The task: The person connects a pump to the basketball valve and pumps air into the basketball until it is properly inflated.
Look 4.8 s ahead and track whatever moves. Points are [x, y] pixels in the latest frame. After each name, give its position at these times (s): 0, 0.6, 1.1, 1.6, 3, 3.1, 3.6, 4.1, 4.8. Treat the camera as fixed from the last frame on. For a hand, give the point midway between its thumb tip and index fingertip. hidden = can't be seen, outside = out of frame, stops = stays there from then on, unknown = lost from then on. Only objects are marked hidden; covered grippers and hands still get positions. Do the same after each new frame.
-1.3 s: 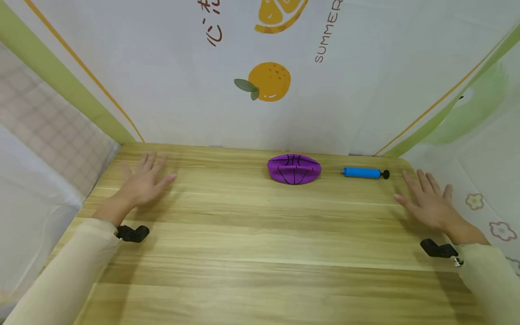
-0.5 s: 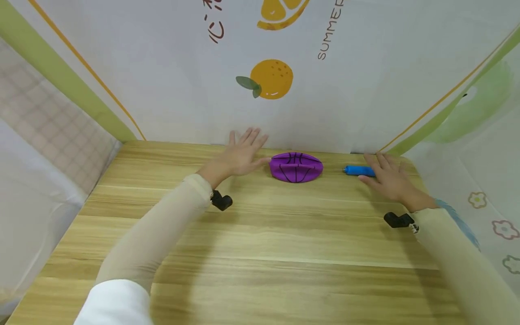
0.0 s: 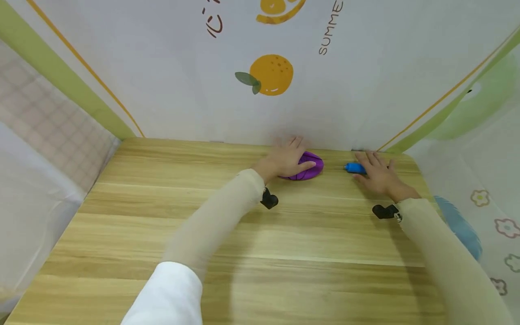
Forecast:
purple basketball: [298, 166] [296, 164] [295, 168] [295, 170] [266, 162] [264, 165] [262, 172] [262, 176] [263, 180]
blue hand pump: [364, 169] [366, 168] [367, 170] [367, 172] [355, 176] [350, 177] [335, 184] [332, 186] [330, 186]
left hand: [309, 153] [314, 163] [308, 168] [313, 172] [283, 164] [280, 165] [282, 175] [282, 179] [283, 181]
right hand: [351, 164] [349, 167] [349, 170] [350, 169] [336, 174] [332, 176] [316, 181] [312, 183] [311, 185]

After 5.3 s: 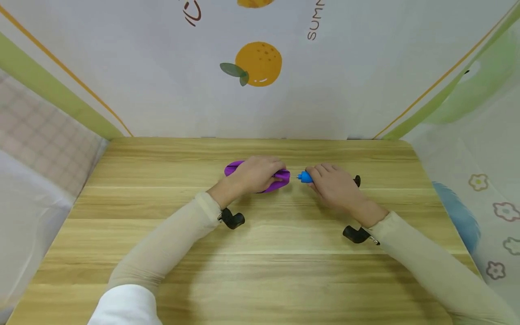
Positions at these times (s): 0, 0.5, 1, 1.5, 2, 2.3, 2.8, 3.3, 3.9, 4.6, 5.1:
purple basketball: [257, 176] [256, 176] [255, 175] [257, 178] [258, 177] [257, 177] [254, 172] [248, 168] [235, 163] stops
blue hand pump: [325, 179] [322, 180] [319, 181] [318, 181] [316, 182] [314, 183] [315, 180] [309, 176] [295, 176] [280, 185] [280, 193]
left hand: [279, 176] [277, 175] [277, 175] [279, 177] [280, 178] [280, 179] [276, 174] [270, 169] [256, 165] [244, 163] [255, 172]
right hand: [305, 177] [301, 177] [299, 180] [296, 180] [294, 180] [293, 181] [293, 178] [304, 174] [306, 178] [294, 206] [291, 215]

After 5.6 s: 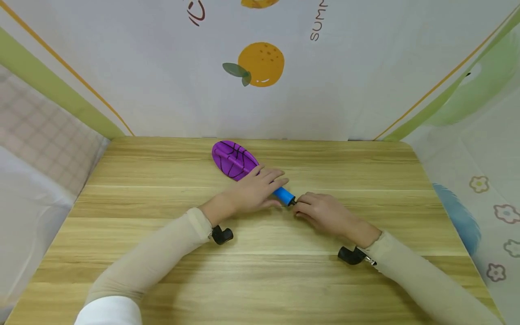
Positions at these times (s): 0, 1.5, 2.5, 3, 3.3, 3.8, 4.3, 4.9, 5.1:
left hand: [281, 192] [287, 200] [288, 200] [290, 201] [289, 201] [290, 198] [290, 198] [290, 196] [289, 192]
right hand: [291, 216] [293, 214] [297, 217] [319, 229] [328, 235] [328, 234] [314, 221] [300, 209] [301, 208]

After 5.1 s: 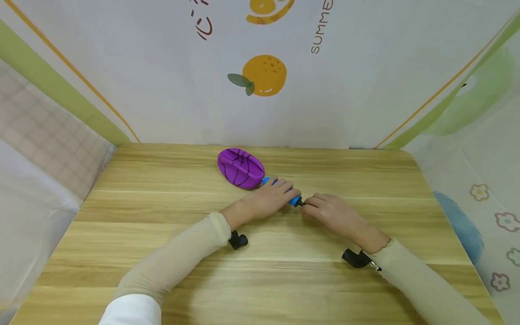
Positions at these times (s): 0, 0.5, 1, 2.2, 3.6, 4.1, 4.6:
right hand: [302, 213] [315, 220] [328, 229] [326, 226] [304, 214] [305, 218] [325, 229]

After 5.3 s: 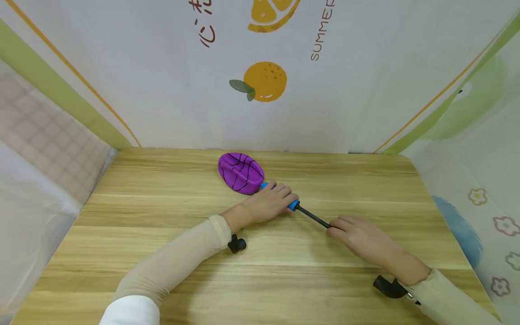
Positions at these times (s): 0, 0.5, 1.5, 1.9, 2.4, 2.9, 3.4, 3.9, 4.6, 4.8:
right hand: [326, 234] [316, 225] [303, 215] [311, 220] [326, 231] [333, 235] [319, 227] [306, 221] [302, 218] [301, 218]

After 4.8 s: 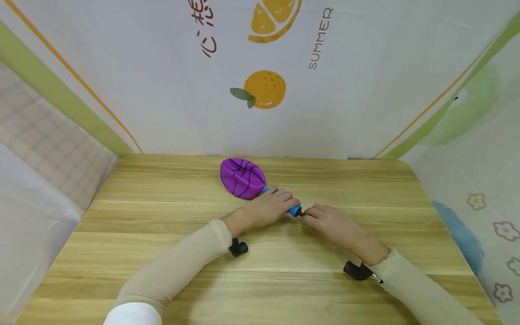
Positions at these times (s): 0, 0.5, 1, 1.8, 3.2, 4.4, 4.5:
right hand: [301, 223] [313, 232] [324, 241] [328, 247] [301, 224] [324, 240] [327, 241]

